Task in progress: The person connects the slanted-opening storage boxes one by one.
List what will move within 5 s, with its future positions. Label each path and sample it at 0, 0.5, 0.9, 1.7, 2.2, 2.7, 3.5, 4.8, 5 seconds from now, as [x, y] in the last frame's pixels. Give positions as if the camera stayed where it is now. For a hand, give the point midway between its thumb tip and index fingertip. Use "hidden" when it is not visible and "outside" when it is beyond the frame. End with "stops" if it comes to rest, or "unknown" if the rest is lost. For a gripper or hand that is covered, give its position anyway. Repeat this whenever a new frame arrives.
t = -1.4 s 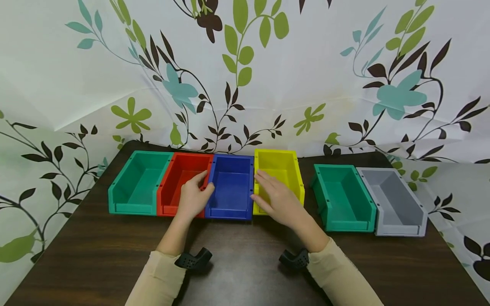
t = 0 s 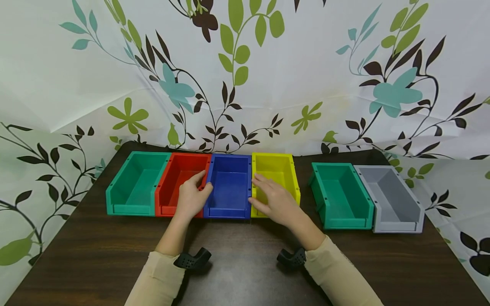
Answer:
yellow storage bin: [275, 184] [274, 186] [274, 186] [274, 187] [251, 185] stops
green storage bin: [341, 196] [341, 196] [341, 196] [341, 196] [341, 196] [341, 196] [340, 196] [306, 188] [303, 184]
left hand: [204, 177] [204, 177] [204, 177] [204, 177] [221, 176] [250, 178] [239, 180] [227, 177] [227, 177]
right hand: [249, 192] [248, 193] [248, 193] [249, 194] [274, 186] [316, 175] [342, 175] [328, 177] [324, 172]

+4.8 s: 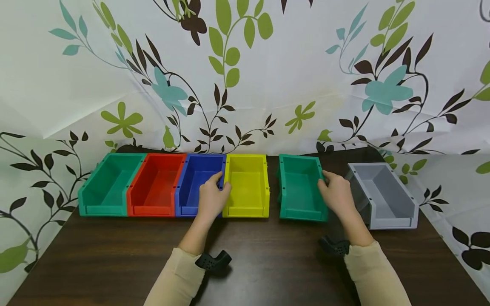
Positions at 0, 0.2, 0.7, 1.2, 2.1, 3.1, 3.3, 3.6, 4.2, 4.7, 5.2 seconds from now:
green storage bin: [302, 188] [298, 183] [295, 178] [294, 179] [294, 179] [294, 179] [294, 179] [294, 179] [294, 179] [291, 186] [292, 186]
right hand: [323, 176] [319, 171] [318, 166] [315, 166] [296, 168] [269, 186] [269, 186] [269, 185] [268, 183] [265, 189] [267, 191]

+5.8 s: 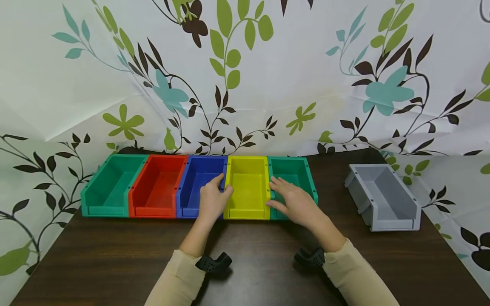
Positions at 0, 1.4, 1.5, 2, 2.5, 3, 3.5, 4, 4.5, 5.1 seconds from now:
gray storage bin: [384, 197] [384, 197] [384, 197] [384, 197] [382, 196] [377, 193] [364, 181] [349, 178] [342, 177] [342, 176]
left hand: [223, 181] [269, 184] stops
right hand: [267, 196] [334, 181] [341, 180] [388, 176] [409, 191] [404, 191] [393, 182] [376, 175] [367, 171] [368, 171]

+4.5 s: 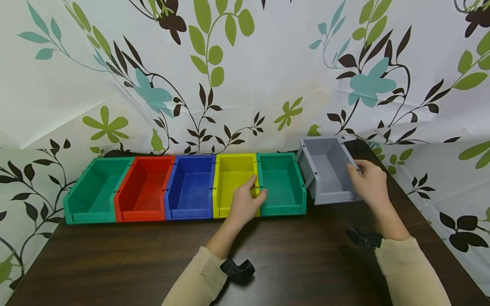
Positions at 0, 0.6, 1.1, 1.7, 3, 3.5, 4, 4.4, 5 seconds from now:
gray storage bin: [330, 170] [330, 170] [328, 172] [327, 173] [328, 175] [328, 176] [326, 179] stops
right hand: [354, 163] [355, 164] [352, 168] [331, 162] [305, 181] [305, 183] [304, 186] stops

